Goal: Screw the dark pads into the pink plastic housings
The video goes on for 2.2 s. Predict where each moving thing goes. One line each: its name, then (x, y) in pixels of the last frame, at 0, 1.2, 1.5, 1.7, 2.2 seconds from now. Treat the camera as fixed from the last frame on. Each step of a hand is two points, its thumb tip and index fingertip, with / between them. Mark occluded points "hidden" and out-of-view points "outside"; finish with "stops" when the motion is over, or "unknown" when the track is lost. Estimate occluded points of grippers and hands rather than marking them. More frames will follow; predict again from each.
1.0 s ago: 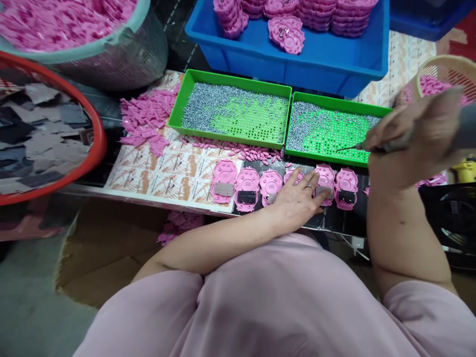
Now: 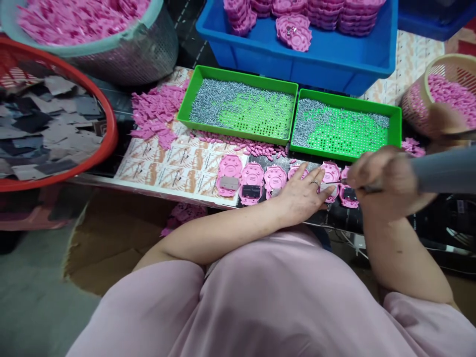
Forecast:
left hand: (327, 205)/(334, 187) (309, 188)/(304, 179) stops

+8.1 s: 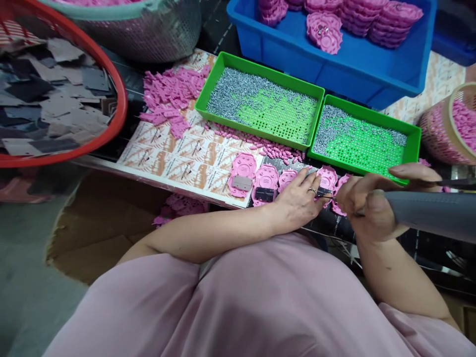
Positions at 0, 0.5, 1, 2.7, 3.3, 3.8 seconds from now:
grey electric screwdriver: hidden (466, 126) hidden hidden (418, 199) (417, 197)
pink housing with grey pad: (287, 183) (287, 183) (287, 183) (292, 193) stops
left hand: (322, 203)/(324, 194) (315, 200)/(328, 193) (315, 200)/(328, 192) (294, 195)/(298, 187) (290, 201)/(290, 194) (289, 201)/(289, 196)

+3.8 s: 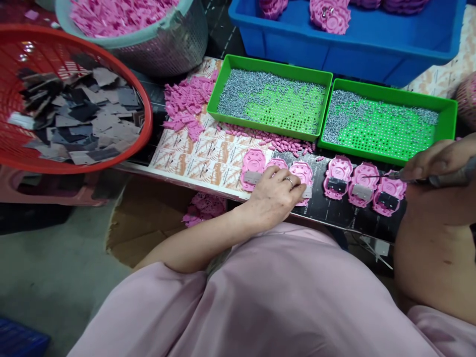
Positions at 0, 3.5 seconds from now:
pink housing with grey pad: (300, 183) (323, 173)
left hand: (301, 193)/(301, 188) (324, 186)/(319, 180)
right hand: outside/(450, 176) (444, 149)/(409, 184)

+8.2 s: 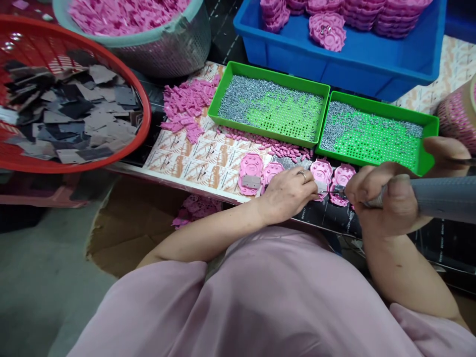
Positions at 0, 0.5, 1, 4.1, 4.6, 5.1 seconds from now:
grey electric screwdriver: (424, 197) (429, 200) (432, 214) hidden (465, 101) (453, 140)
left hand: (319, 193)/(311, 192) (320, 195)/(315, 193) (326, 197)/(315, 193) (325, 178)/(316, 177) (325, 132)/(335, 137) (330, 130)/(333, 136)
right hand: (388, 179)/(432, 154) (414, 192)/(395, 209) (455, 216)/(403, 228) unknown

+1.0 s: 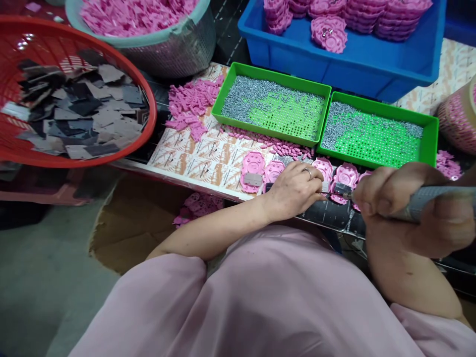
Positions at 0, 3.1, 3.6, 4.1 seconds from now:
grey electric screwdriver: (428, 204) hidden (462, 99) (450, 136)
left hand: (326, 195)/(316, 191) (326, 176)/(316, 175) (326, 131)/(336, 136) (331, 130)/(334, 135)

